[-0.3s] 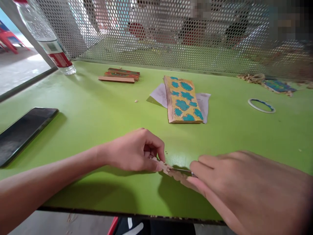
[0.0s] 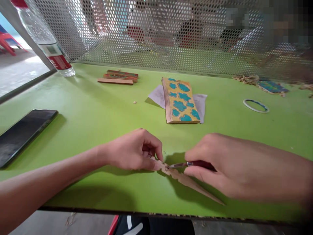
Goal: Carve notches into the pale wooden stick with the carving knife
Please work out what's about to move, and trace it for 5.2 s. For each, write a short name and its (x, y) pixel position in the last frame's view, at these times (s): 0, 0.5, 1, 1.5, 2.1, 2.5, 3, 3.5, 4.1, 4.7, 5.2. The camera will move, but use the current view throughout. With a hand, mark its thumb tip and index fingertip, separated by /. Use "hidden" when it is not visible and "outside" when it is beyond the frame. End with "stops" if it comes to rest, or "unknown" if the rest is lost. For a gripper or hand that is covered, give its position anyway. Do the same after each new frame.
pale carved wooden stick: (182, 179) (181, 178) (182, 177) (182, 178) (181, 178) (177, 151) (140, 153) (149, 143) (149, 151) (150, 126) (141, 136)
carving knife with dark red handle: (189, 165) (192, 157) (196, 170) (191, 153) (190, 152) (197, 141) (207, 124) (193, 136) (183, 145) (180, 140) (177, 150)
left hand: (162, 172)/(160, 168) (160, 172)/(159, 168) (162, 171)/(160, 168) (161, 169)/(160, 167) (159, 169)/(160, 167) (160, 151)/(161, 153) (151, 110)/(146, 131) (155, 152)/(162, 141) (156, 159)/(154, 162) (145, 107)/(143, 112) (145, 115)/(141, 117)

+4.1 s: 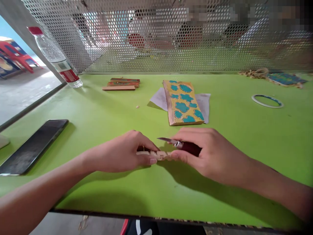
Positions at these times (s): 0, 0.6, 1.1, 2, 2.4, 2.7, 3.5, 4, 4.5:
pale carved wooden stick: (153, 155) (152, 129) (144, 140) stops
carving knife with dark red handle: (186, 147) (183, 143) (181, 152) (172, 163) (171, 165) (171, 162) stops
left hand: (160, 162)/(158, 166) (146, 111)/(145, 117) (147, 119)/(143, 122) (157, 138)/(145, 126) (155, 137)/(144, 127) (159, 139)/(145, 126) (157, 136)/(144, 126) (160, 139)/(145, 127) (156, 136)/(143, 126)
right hand: (171, 151)/(174, 151) (163, 147)/(170, 151) (173, 154)/(177, 162) (172, 166)/(174, 174) (175, 171)/(173, 180) (171, 169)/(174, 179) (176, 167)/(172, 173) (170, 163)/(175, 174) (174, 167)/(171, 175)

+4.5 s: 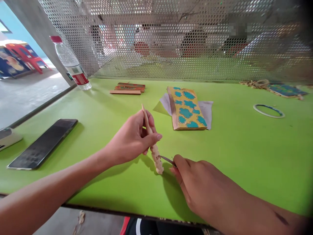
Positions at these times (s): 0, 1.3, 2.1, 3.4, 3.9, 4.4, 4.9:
pale carved wooden stick: (152, 141) (153, 142) (155, 146) (169, 138) (155, 167) stops
carving knife with dark red handle: (174, 164) (176, 160) (194, 142) (198, 133) (182, 156) (182, 156) (178, 152)
left hand: (163, 138)/(152, 128) (166, 143)/(153, 127) (167, 132)/(163, 131) (158, 119)/(153, 129) (163, 138)/(152, 145) (164, 132)/(152, 144) (164, 135)/(153, 144)
right hand: (178, 170)/(175, 177) (170, 164)/(183, 174) (175, 142)/(183, 149) (188, 136)/(189, 139) (176, 158)/(183, 169) (171, 159)/(184, 171) (172, 160)/(181, 167)

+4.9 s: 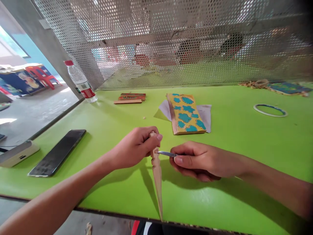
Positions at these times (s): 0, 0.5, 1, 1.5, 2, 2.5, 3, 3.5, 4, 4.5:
pale carved wooden stick: (157, 172) (159, 161) (160, 137) stops
carving knife with dark red handle: (176, 155) (181, 153) (183, 142) (184, 143) (192, 155) (184, 140) (183, 144) (192, 159) (194, 164) (192, 167)
left hand: (163, 140)/(153, 149) (173, 147)/(162, 145) (170, 141)/(158, 152) (169, 141)/(157, 153) (173, 141)/(159, 154) (170, 140)/(158, 152) (167, 141)/(156, 153) (165, 144)/(156, 153) (163, 144)/(157, 152) (159, 144)/(155, 150)
right hand: (170, 163)/(180, 170) (173, 150)/(180, 162) (175, 143)/(186, 156) (173, 146)/(186, 158) (177, 143)/(181, 156) (175, 145)/(189, 158) (176, 147)/(186, 159) (175, 148)/(183, 159) (173, 147)/(183, 160) (173, 147)/(183, 165)

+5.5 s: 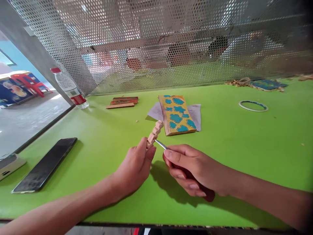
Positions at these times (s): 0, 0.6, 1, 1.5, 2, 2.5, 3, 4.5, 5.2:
pale carved wooden stick: (151, 139) (150, 139) (152, 141) (154, 143) (152, 140) (153, 142) (154, 140) (140, 155) (141, 156)
carving knife with dark red handle: (180, 167) (182, 164) (180, 160) (182, 165) (176, 146) (172, 150) (175, 142) (160, 168) (159, 167)
left hand: (153, 148)/(149, 155) (157, 145)/(151, 158) (157, 149)/(150, 159) (162, 149)/(154, 162) (159, 144)/(151, 158) (156, 149)/(150, 159) (161, 145)/(151, 158) (148, 131)/(147, 141) (148, 132)/(147, 140)
right hand: (161, 153)/(173, 166) (165, 149)/(175, 165) (162, 156)/(180, 166) (165, 154)/(178, 168) (167, 148)/(177, 159) (169, 153)/(176, 164) (165, 146)/(180, 157) (160, 172)/(164, 178) (161, 169)/(163, 176)

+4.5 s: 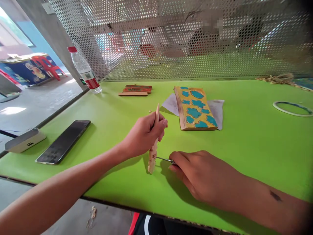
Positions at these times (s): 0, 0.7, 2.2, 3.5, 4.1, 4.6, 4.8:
right hand: (174, 166)/(176, 172) (174, 162)/(176, 170) (169, 165)/(176, 171) (169, 167)/(177, 174) (165, 167)/(182, 177) (165, 169)/(181, 179) (166, 165)/(176, 177)

